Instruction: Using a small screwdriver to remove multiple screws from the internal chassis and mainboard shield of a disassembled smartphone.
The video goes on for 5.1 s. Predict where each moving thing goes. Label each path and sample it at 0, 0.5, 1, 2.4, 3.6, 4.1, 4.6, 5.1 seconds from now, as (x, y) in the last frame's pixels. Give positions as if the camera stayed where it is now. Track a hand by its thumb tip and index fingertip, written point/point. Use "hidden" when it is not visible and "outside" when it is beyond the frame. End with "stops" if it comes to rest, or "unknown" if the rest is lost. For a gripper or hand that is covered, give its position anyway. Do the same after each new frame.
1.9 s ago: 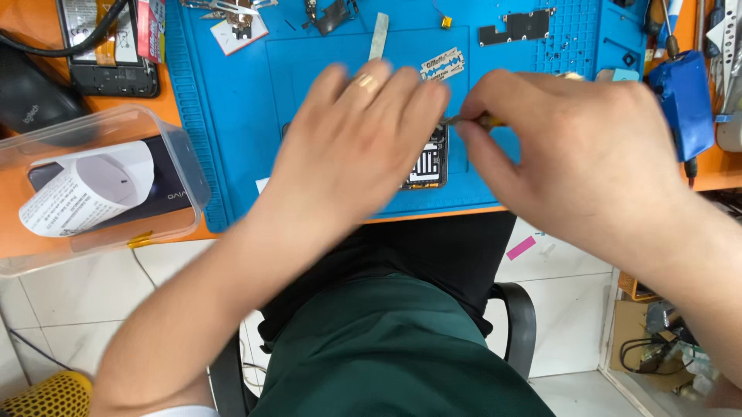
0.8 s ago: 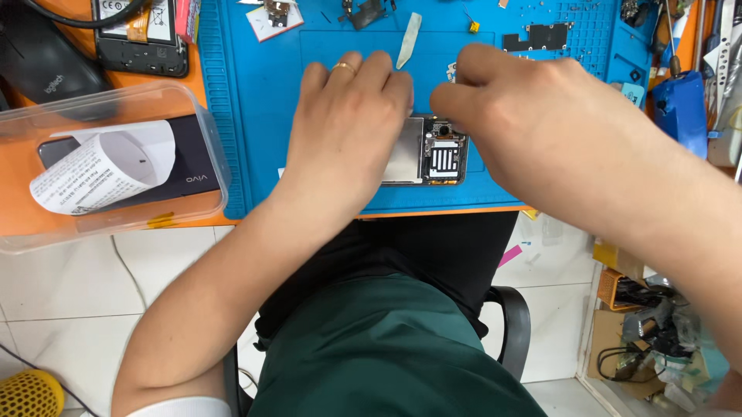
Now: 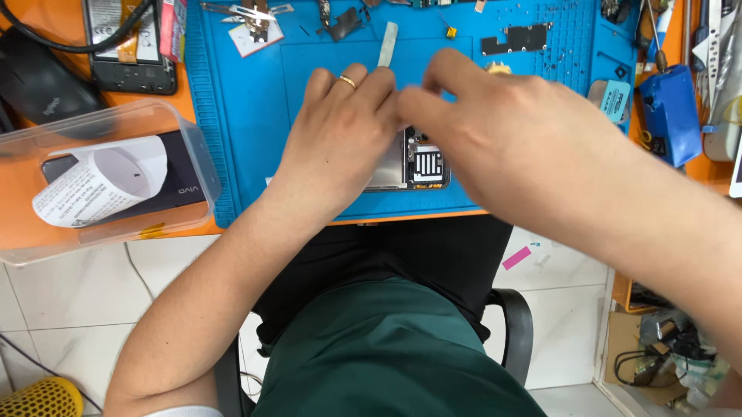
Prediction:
opened smartphone chassis: (373, 155) (373, 155) (373, 155) (373, 155) (380, 77) (407, 100) (382, 156) (382, 157)
small gold screwdriver: (470, 90) (483, 97) (509, 113) (350, 93) (537, 123) (631, 190) (583, 165) (575, 156)
left hand: (398, 120)/(394, 110) (392, 121)/(395, 118) (421, 117)/(413, 113) (175, 152)/(174, 149) (394, 133)/(330, 56) (393, 111)/(397, 109) (364, 178)/(373, 166) (371, 215)/(358, 241)
right hand: (470, 130)/(433, 119) (468, 127)/(468, 144) (498, 128)/(488, 118) (310, 135)/(357, 143) (513, 127)/(509, 104) (631, 186)/(626, 174) (589, 164)/(570, 159) (582, 156)/(564, 151)

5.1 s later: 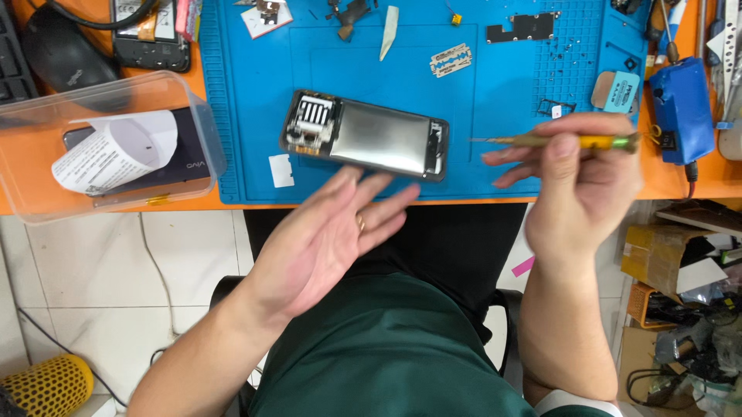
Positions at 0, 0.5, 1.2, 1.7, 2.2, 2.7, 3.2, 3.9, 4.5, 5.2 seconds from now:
small gold screwdriver: (556, 141) (485, 162) (481, 159) (484, 139) (480, 137) (471, 131) (484, 141) (504, 144) (510, 145) (491, 143)
left hand: (350, 191)/(336, 216) (400, 230)/(405, 199) (409, 189)/(414, 160) (407, 196)/(411, 162) (404, 201)/(411, 169) (403, 148)/(397, 143) (399, 156)/(406, 142) (432, 162)/(416, 151) (155, 119)/(163, 116) (243, 151)/(238, 113)
right hand: (561, 140)/(547, 137) (464, 163)/(468, 153) (460, 158)/(467, 150) (430, 166)/(465, 177) (425, 173)/(469, 172) (458, 149)/(452, 164) (470, 176)/(452, 173) (466, 166)/(469, 172) (463, 161)/(490, 179) (466, 178)/(449, 162)

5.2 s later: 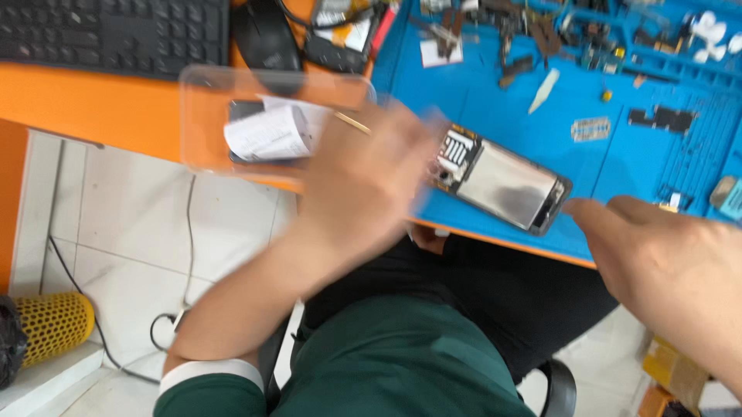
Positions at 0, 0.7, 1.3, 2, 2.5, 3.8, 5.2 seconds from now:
small gold screwdriver: (626, 210) (644, 198) (677, 214) (672, 198) (648, 189) (695, 195) (652, 170)
left hand: (419, 158)/(441, 126) (532, 200)/(535, 191) (562, 197)/(558, 196) (331, 100)/(313, 110) (420, 158)/(433, 144) (586, 180)/(574, 179) (526, 155)/(531, 160)
right hand: (590, 235)/(572, 216) (628, 227)/(571, 190) (621, 224)/(621, 222) (624, 203)/(621, 203) (591, 207)/(633, 230) (639, 202)/(639, 205) (577, 206)/(596, 158)

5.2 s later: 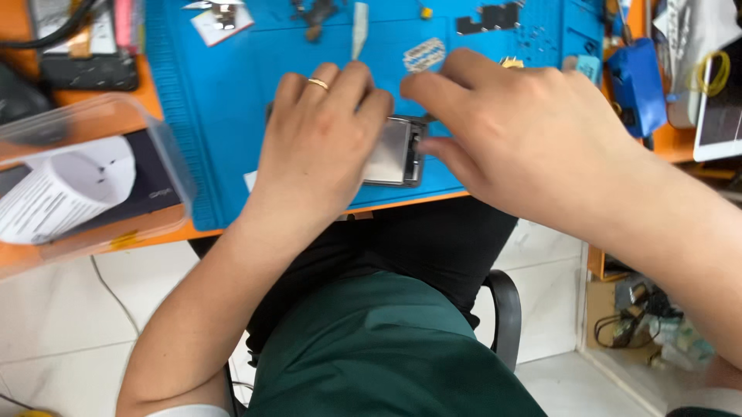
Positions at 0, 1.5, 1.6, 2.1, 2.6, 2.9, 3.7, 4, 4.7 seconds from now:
small gold screwdriver: (478, 90) (489, 94) (491, 100) (507, 150) (488, 164) (484, 170) (459, 165) stops
left hand: (362, 115)/(368, 119) (398, 121)/(406, 112) (400, 117)/(403, 114) (420, 96)/(411, 116) (59, 145)/(62, 161) (86, 183)/(96, 134) (386, 202)/(399, 173) (382, 202)/(399, 170) (387, 208)/(400, 172)
right hand: (428, 152)/(423, 97) (443, 133)/(437, 112) (455, 126)/(439, 113) (463, 177)/(462, 170) (447, 194)/(450, 191) (443, 197)/(454, 196) (461, 189)/(434, 198) (455, 195)/(436, 207) (455, 190)/(429, 187)

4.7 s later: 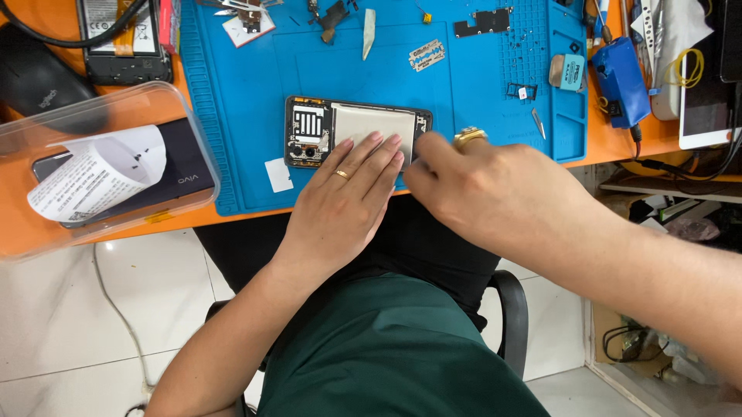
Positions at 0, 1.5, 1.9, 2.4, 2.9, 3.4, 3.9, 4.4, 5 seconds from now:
small gold screwdriver: (457, 148) (470, 149) (477, 153) (497, 133) (489, 136) stops
left hand: (391, 195)/(402, 160) (393, 186)/(398, 162) (416, 181)/(407, 173) (410, 170)/(399, 168) (280, 155)/(297, 157) (48, 174)/(37, 180) (247, 180)/(246, 162) (403, 206)/(407, 161) (400, 203)/(405, 162)
right hand: (454, 174)/(430, 170) (430, 178)/(475, 188) (432, 188)/(483, 198) (451, 159)/(474, 162) (444, 160)/(477, 169) (440, 156)/(485, 171) (446, 146)/(480, 158) (440, 148)/(475, 156) (436, 156)/(479, 167)

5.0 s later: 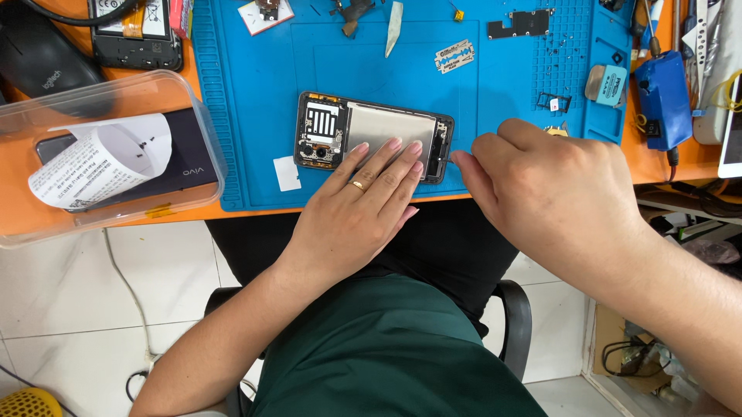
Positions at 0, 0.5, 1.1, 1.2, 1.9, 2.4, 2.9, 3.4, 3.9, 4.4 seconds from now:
small gold screwdriver: (512, 146) (510, 156) (499, 136) (494, 144) (496, 143) (510, 150) (508, 165) (503, 178) (503, 175) (482, 165)
left hand: (415, 209)/(424, 167) (416, 208)/(424, 167) (418, 182)/(419, 165) (402, 172)/(412, 165) (404, 171)/(428, 145) (422, 168)/(435, 155) (448, 146)/(438, 151) (166, 106)/(175, 108) (95, 142)/(94, 89) (413, 160)/(428, 142)
right hand: (458, 164)/(503, 180) (448, 169)/(502, 190) (473, 161)/(473, 159) (488, 184)/(473, 178) (469, 187)/(442, 156) (468, 185)/(479, 166) (474, 191)/(472, 189) (445, 201)/(502, 222) (464, 208)/(518, 221) (492, 198)/(478, 216)

